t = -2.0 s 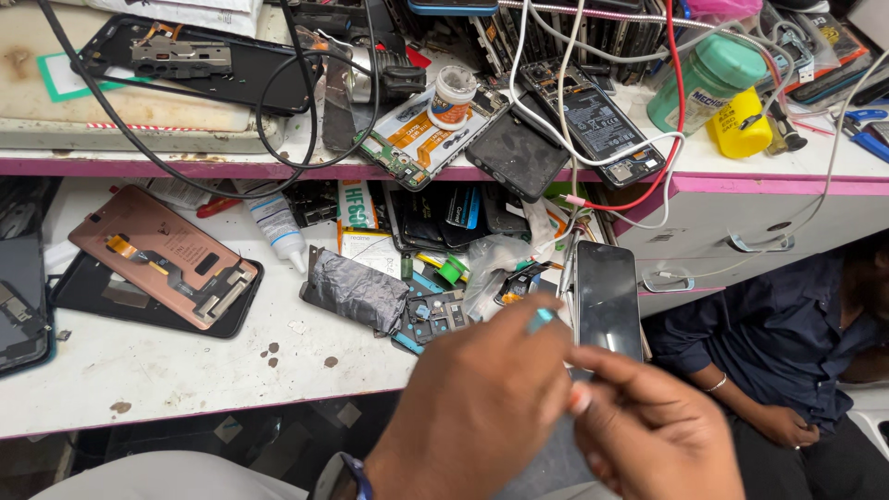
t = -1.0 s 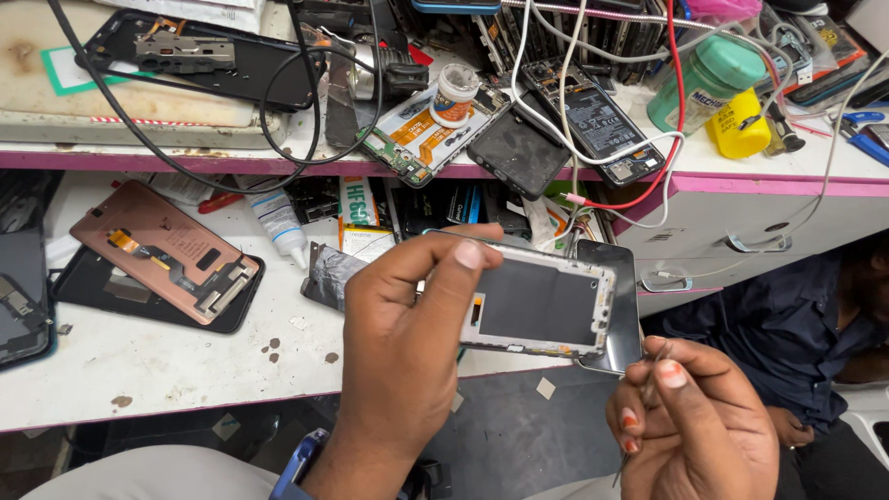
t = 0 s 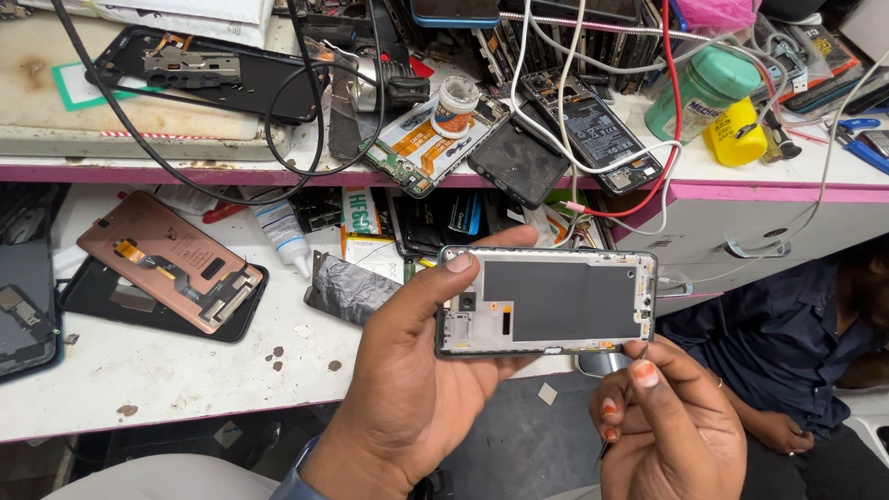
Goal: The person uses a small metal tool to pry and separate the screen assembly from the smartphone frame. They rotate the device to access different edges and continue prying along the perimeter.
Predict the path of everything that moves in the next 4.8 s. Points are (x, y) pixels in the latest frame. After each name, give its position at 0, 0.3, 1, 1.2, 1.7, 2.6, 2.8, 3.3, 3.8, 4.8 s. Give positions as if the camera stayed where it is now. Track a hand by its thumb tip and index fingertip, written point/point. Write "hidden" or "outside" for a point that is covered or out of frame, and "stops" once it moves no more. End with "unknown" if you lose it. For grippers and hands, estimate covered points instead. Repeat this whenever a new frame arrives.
smartphone frame with teal edges: (546, 301) (562, 322) (523, 251) (491, 225) (485, 231) (543, 254) (550, 262) (537, 266) (534, 265) (511, 263)
thin metal pry tool: (625, 403) (631, 409) (602, 439) (535, 453) (513, 398) (500, 390) (503, 389) (504, 392) (509, 391) (509, 383)
left hand: (459, 256)/(531, 238) (423, 232)/(572, 252) (449, 277)/(528, 220) (404, 259)/(506, 240) (396, 255)/(507, 240) (455, 282)/(534, 247) (472, 286)/(544, 251) (455, 266)/(545, 264) (452, 269)/(542, 269) (443, 271)/(519, 241)
right hand: (647, 368)/(635, 349) (675, 367)/(661, 347) (647, 374)/(660, 357) (540, 414)/(557, 392) (511, 403)/(496, 376) (498, 406)/(504, 382) (503, 403)/(510, 385) (504, 399)/(509, 385) (509, 397)/(513, 386) (509, 399)/(517, 376)

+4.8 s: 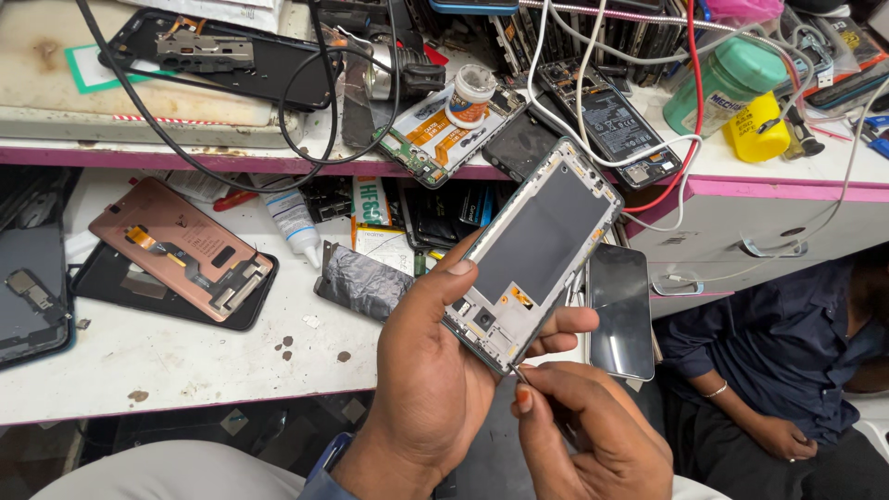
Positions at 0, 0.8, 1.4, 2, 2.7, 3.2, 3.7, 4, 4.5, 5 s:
smartphone frame with teal edges: (531, 256) (525, 264) (525, 268) (528, 275) (533, 279) stops
thin metal pry tool: (522, 378) (522, 379) (524, 379) (528, 379) (532, 380) (530, 379) (533, 382) (534, 381) (536, 377) (541, 374)
left hand: (460, 263)/(539, 233) (474, 250)/(535, 240) (499, 267)/(532, 239) (507, 278)/(539, 247) (512, 286)/(541, 249) stops
right hand: (522, 395)/(531, 371) (521, 388)/(521, 378) (528, 388)/(520, 382) (533, 387)/(521, 377) (526, 396)/(534, 373) (532, 390)/(534, 376) (534, 385)/(530, 375) (528, 389)/(540, 382) (544, 385)/(544, 369) (549, 383)/(545, 372)

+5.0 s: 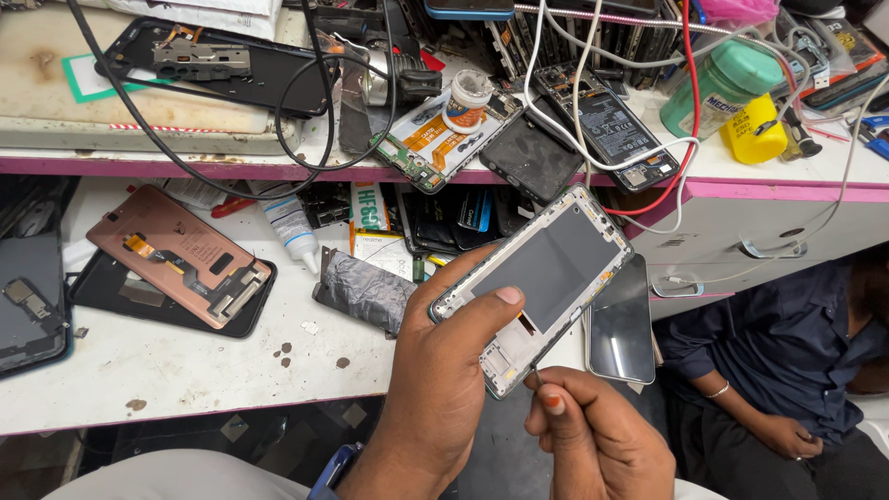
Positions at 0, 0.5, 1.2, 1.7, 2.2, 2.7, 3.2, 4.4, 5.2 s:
smartphone frame with teal edges: (532, 289) (533, 290) (529, 291) (532, 294) (534, 294) (534, 293) (537, 298) (542, 302) (544, 303)
thin metal pry tool: (539, 379) (540, 379) (543, 375) (549, 376) (555, 373) (555, 367) (560, 368) (567, 366) (572, 369)
left hand: (508, 291)/(531, 254) (507, 292)/(532, 254) (504, 294)/(529, 255) (504, 296)/(527, 258) (508, 294)/(532, 258) (507, 295)/(531, 258) (509, 295)/(532, 269) (512, 300)/(534, 270) (515, 301)/(539, 274)
right hand: (547, 388)/(542, 377) (548, 388)/(538, 378) (536, 385)/(551, 373) (539, 390)/(556, 373) (539, 394)/(563, 363) (562, 384)/(550, 370) (567, 378)/(561, 365) (567, 380)/(562, 372) (562, 381)/(575, 373)

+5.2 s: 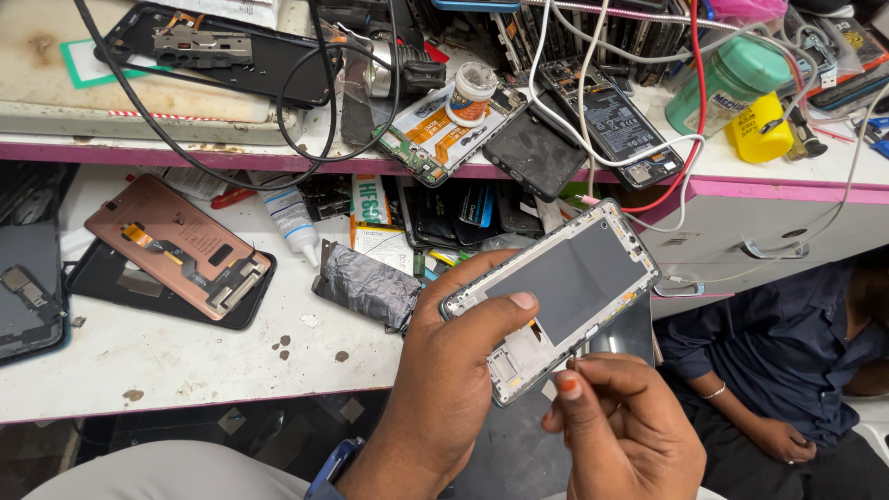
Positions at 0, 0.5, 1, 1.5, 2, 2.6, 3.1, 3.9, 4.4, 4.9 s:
right hand: (565, 377)/(578, 369) (588, 374)/(569, 363) (583, 367)/(582, 359) (561, 374)/(585, 361) (585, 373)/(576, 358) (578, 369)/(585, 358) (571, 379)/(594, 363) (574, 379)/(594, 366) (593, 374)/(578, 361) (581, 372)/(581, 362)

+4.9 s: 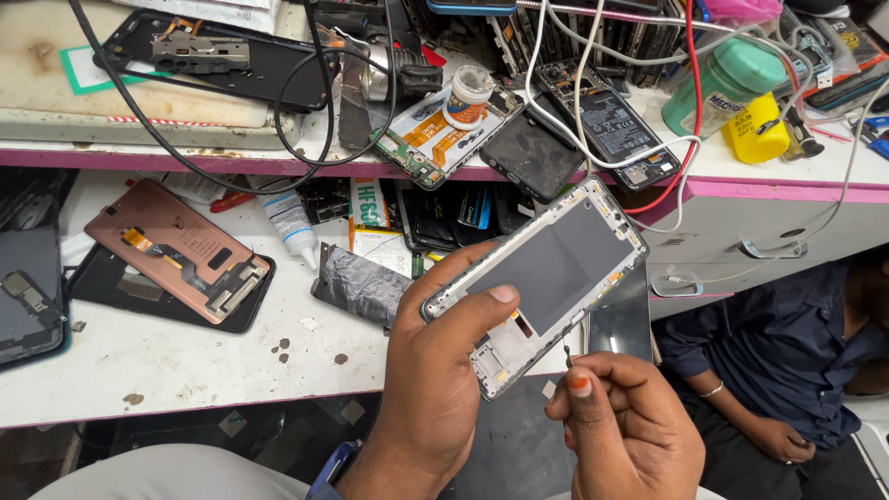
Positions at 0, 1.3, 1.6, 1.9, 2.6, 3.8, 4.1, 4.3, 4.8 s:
right hand: (579, 372)/(579, 362) (573, 372)/(593, 362) (574, 371)/(590, 355) (564, 374)/(572, 354) (558, 375)/(577, 356) (587, 368)/(575, 351) stops

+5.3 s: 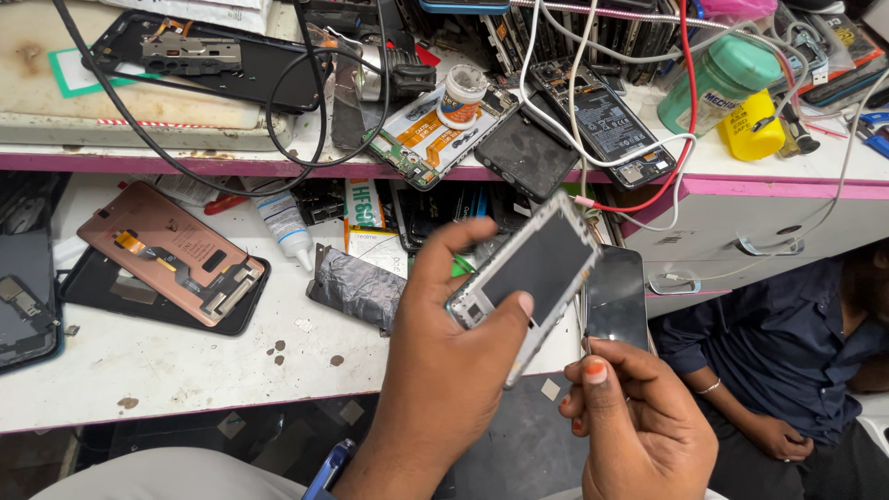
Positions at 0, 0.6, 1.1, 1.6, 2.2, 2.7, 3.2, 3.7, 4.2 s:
smartphone frame with teal edges: (528, 285) (578, 282) (497, 207) (525, 274) (556, 320) (553, 313) (488, 300) (489, 304) (495, 299)
thin metal pry tool: (586, 347) (572, 357) (565, 368) (612, 352) (624, 356) (634, 360) (573, 374) (515, 390) (514, 380)
left hand: (522, 298)/(498, 237) (573, 353)/(567, 322) (483, 270)/(485, 251) (500, 321)/(502, 302) (538, 356)/(519, 352) (481, 304)/(515, 251) (433, 298)/(492, 234) (447, 307)/(494, 238) (472, 308)/(510, 254)
right hand: (595, 363)/(596, 345) (577, 365)/(578, 345) (572, 389)/(575, 372) (621, 381)/(625, 364) (695, 381)/(687, 372) (638, 384)/(620, 370) (592, 388)/(581, 368) (513, 403)/(537, 391) (519, 397)/(537, 382)

